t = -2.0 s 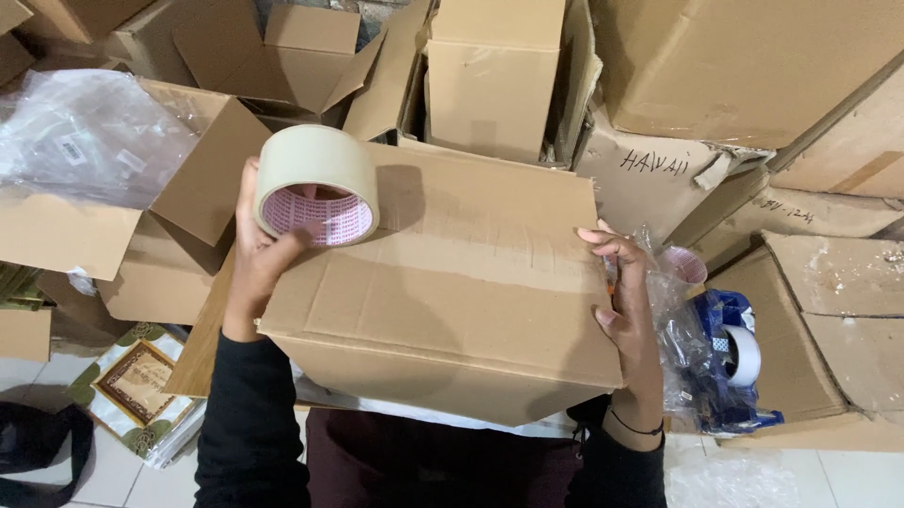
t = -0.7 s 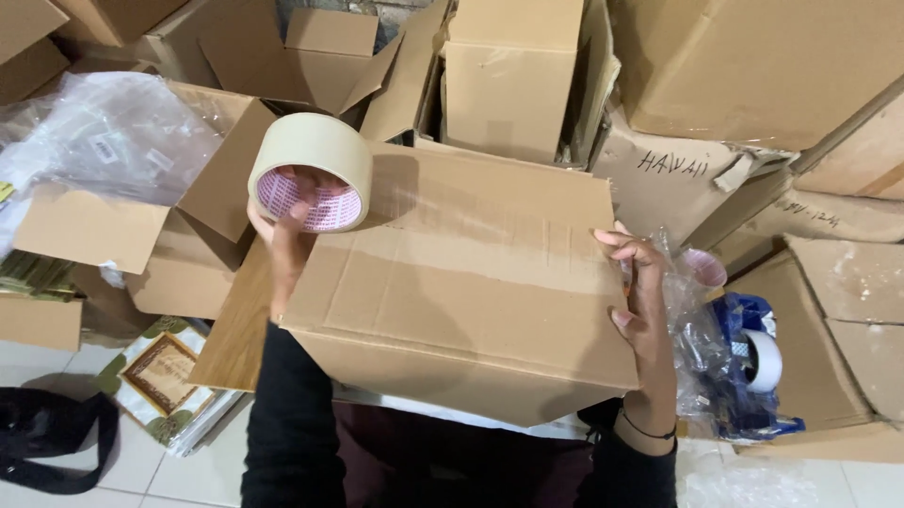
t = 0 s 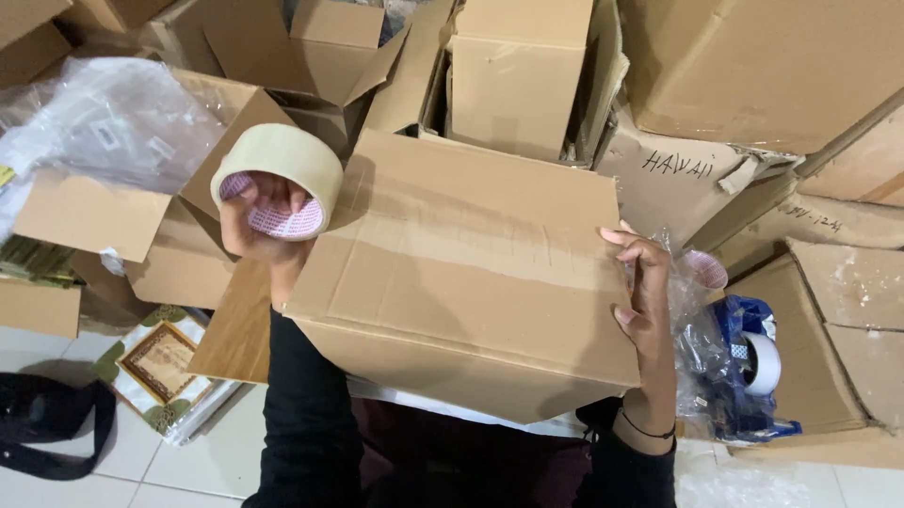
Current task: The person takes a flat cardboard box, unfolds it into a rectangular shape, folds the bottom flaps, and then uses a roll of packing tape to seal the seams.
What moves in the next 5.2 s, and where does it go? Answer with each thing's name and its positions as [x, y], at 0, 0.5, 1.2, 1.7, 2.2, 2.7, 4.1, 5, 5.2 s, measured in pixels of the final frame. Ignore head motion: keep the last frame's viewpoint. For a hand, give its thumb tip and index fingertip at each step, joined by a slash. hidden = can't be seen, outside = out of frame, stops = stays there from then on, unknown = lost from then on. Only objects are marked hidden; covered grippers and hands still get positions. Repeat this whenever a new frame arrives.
clear packing tape roll: [277, 183] [277, 186] [277, 189] [280, 182] [277, 187] [281, 194] [293, 214] [299, 219] [299, 220]
left hand: [250, 192]/[252, 196] [247, 190]/[240, 172] [251, 189]/[240, 151] [244, 189]/[235, 157] [254, 193]/[244, 150] [259, 203]/[257, 155] [272, 228]/[279, 183] [268, 229]/[282, 187] [270, 235]/[282, 187]
right hand: [618, 309]/[622, 258] [620, 307]/[622, 256] [622, 313]/[626, 255] [623, 306]/[628, 257] [620, 306]/[624, 258] [625, 311]/[624, 256] [624, 315]/[608, 258] [498, 336]/[449, 236] [453, 329]/[404, 230]

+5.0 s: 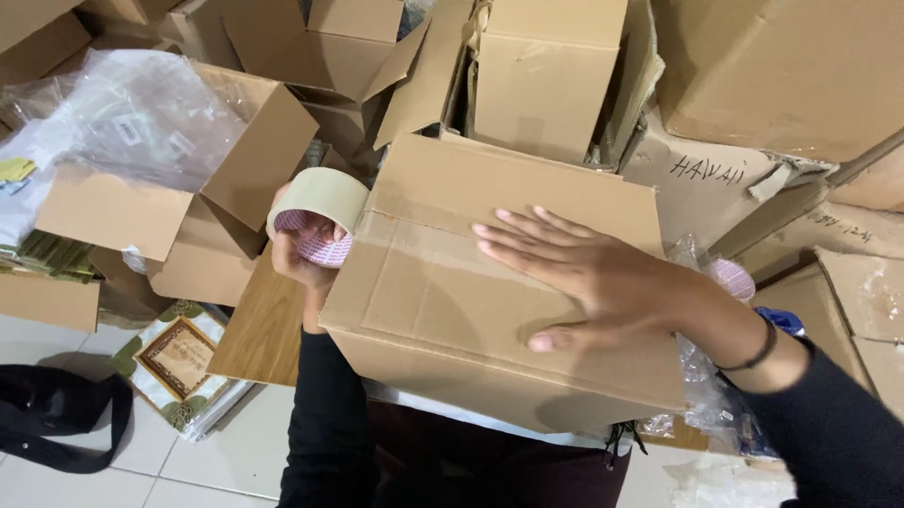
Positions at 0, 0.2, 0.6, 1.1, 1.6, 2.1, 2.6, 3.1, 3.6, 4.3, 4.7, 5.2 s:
taped cardboard box: [503, 282] [506, 283] [509, 288] [512, 287] [512, 287] [512, 287] [510, 288] [512, 290] [507, 292] [506, 291] [507, 286] [475, 202]
clear packing tape roll: [319, 217] [323, 219] [327, 221] [331, 222] [334, 223] [331, 225] [325, 224] [322, 228] [314, 230] [314, 228] [470, 315] [470, 315]
left hand: [288, 228]/[303, 184] [290, 234]/[302, 184] [305, 233]/[310, 185] [290, 232]/[313, 186] [294, 232]/[312, 186] [294, 231]/[306, 185] [287, 235]/[296, 193] [300, 244]/[312, 196] [314, 249]/[315, 204] [279, 235]/[308, 195] [305, 237]/[335, 202] [319, 268]/[345, 235]
right hand: [529, 347]/[479, 242] [482, 338]/[432, 235] [433, 334]/[382, 239] [615, 345]/[534, 275] [756, 344]/[654, 293] [740, 352]/[676, 287] [559, 340]/[508, 251] [422, 304]/[379, 213] [390, 306]/[361, 245] [584, 326]/[574, 209] [665, 435]/[702, 334] [598, 273]/[633, 241]

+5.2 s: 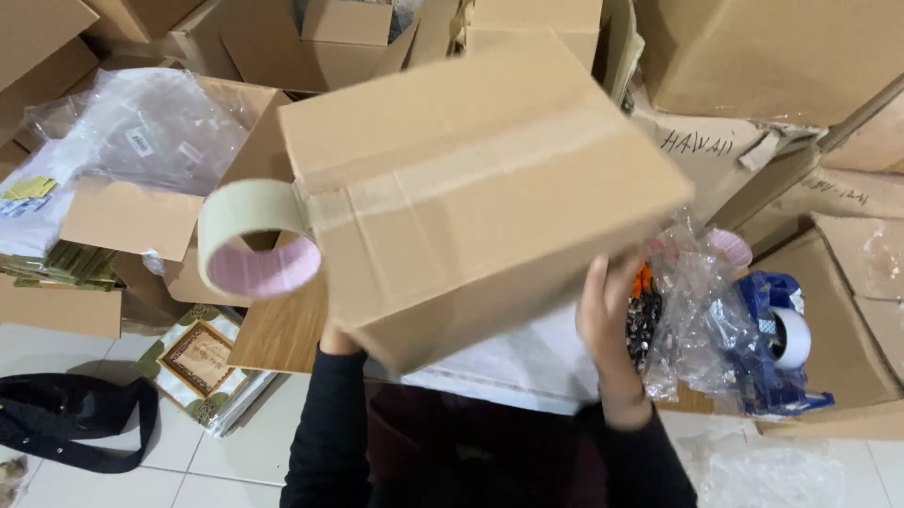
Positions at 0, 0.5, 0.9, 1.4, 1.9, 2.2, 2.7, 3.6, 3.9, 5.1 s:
taped cardboard box: [473, 198] [448, 191] [461, 195] [470, 210] [478, 213] stops
clear packing tape roll: [258, 240] [258, 240] [258, 240] [258, 240] [491, 332] [484, 349] [483, 356] [480, 352] [486, 358] [475, 361]
left hand: [325, 273]/[349, 239] [347, 278]/[368, 242] [440, 305]/[384, 276] [393, 312]/[376, 294] [455, 267]/[456, 255] [455, 266]/[457, 255] [486, 271]/[453, 258] [518, 276]/[452, 256] [518, 271]/[458, 254] [524, 276]/[460, 251]
right hand: [598, 259]/[631, 225] [524, 172]/[526, 156] [552, 168]/[545, 159] [615, 321]/[593, 311] [497, 387]/[496, 365] [496, 398]/[490, 384] [495, 394]/[497, 397] [490, 384]/[495, 391] [494, 380]/[503, 400] [462, 395]/[477, 400]

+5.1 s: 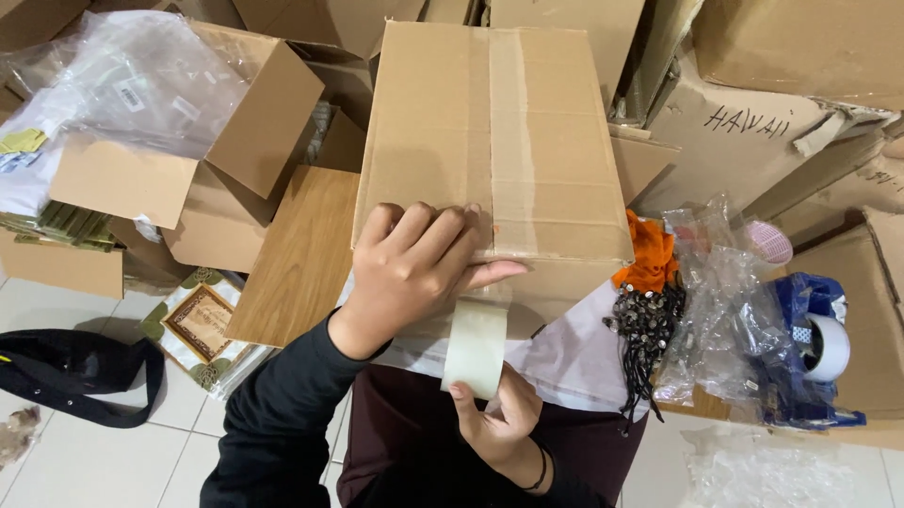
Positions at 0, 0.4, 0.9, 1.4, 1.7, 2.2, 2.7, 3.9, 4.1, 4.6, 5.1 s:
taped cardboard box: [490, 181] [488, 178] [491, 172] [501, 166] [496, 168] [495, 167] [500, 165] [491, 171] [489, 172] [490, 176] [487, 188]
red utility knife: hidden hidden hidden hidden hidden hidden hidden hidden hidden [731, 151] [739, 230]
left hand: [536, 263]/[464, 229] [522, 271]/[463, 223] [487, 278]/[454, 227] [488, 293]/[457, 228] [484, 293]/[453, 233] [482, 291]/[451, 231] [485, 291]/[456, 232] [478, 289]/[453, 235] [480, 288]/[453, 235] [481, 291]/[454, 233] [477, 301]/[455, 235]
right hand: [458, 385]/[475, 388] [465, 387]/[475, 375] [649, 333]/[666, 316] [717, 217]/[770, 198] [729, 239]/[747, 225] [725, 233]/[753, 227] [705, 179]/[694, 174] [680, 215]/[680, 195] [698, 191]/[687, 169] [755, 152]/[780, 113] [777, 211]/[776, 195]

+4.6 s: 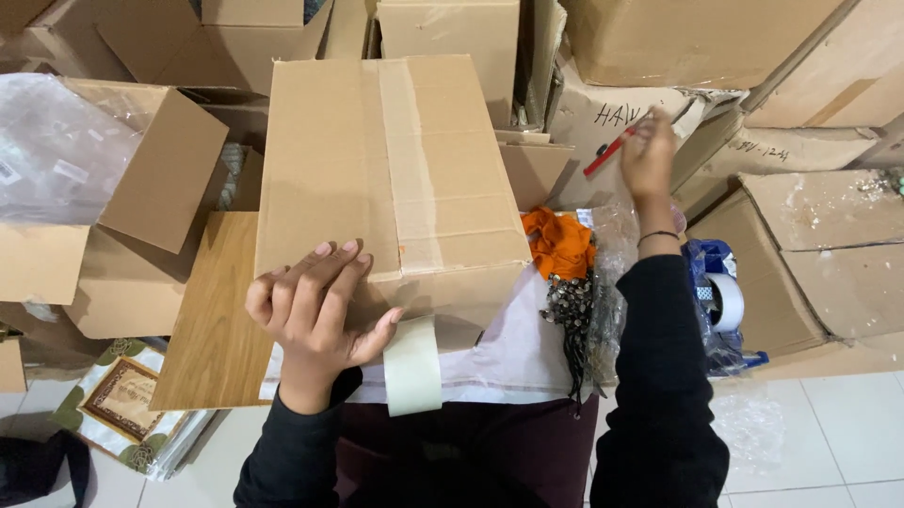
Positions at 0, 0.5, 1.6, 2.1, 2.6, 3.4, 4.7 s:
red utility knife: [616, 144] [625, 213] [522, 359] [520, 359] [525, 350] [527, 337] [538, 334]
left hand: [397, 310]/[364, 259] [395, 320]/[365, 261] [403, 390]/[385, 328] [385, 338]/[400, 345] [392, 333]/[402, 347] [390, 329]/[404, 336] [381, 340]/[400, 346]
right hand: [635, 142]/[647, 107] [649, 192]/[648, 179] [419, 350]/[417, 350] [416, 346]/[403, 345] [414, 343]/[409, 340] [421, 334]/[414, 329] [443, 311]/[435, 314]

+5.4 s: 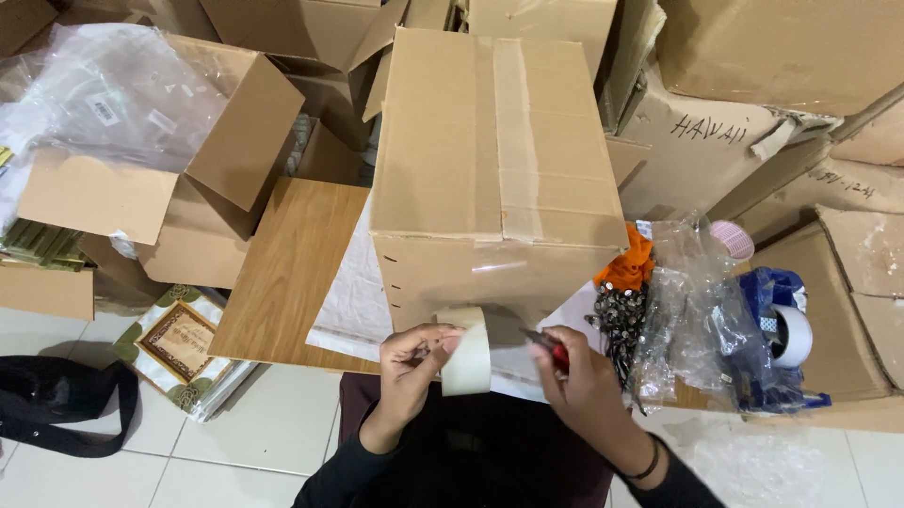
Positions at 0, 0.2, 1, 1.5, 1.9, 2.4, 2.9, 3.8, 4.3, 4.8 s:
clear packing tape roll: [463, 351] [473, 355] [629, 339] [740, 223] [748, 228] [750, 239] stops
red utility knife: [554, 351] [537, 377] [675, 412] [776, 227] [762, 242] [691, 198] [627, 215] [631, 240] [664, 247] [664, 247]
left hand: [452, 341]/[457, 335] [463, 346]/[469, 338] [530, 377]/[506, 314] [347, 341]/[355, 331] [315, 307]/[325, 305] [322, 298]/[334, 300] [324, 296]/[336, 299] [325, 295]/[338, 296] [323, 302]/[324, 298] [446, 307]/[429, 292]
right hand: [533, 357]/[548, 335] [498, 394]/[522, 348] [652, 394]/[661, 390] [755, 234]/[757, 201] [726, 244]/[747, 218] [684, 197]/[676, 200] [628, 220]/[618, 215] [613, 253]/[621, 230] [587, 317]/[615, 298] [507, 294]/[512, 288]

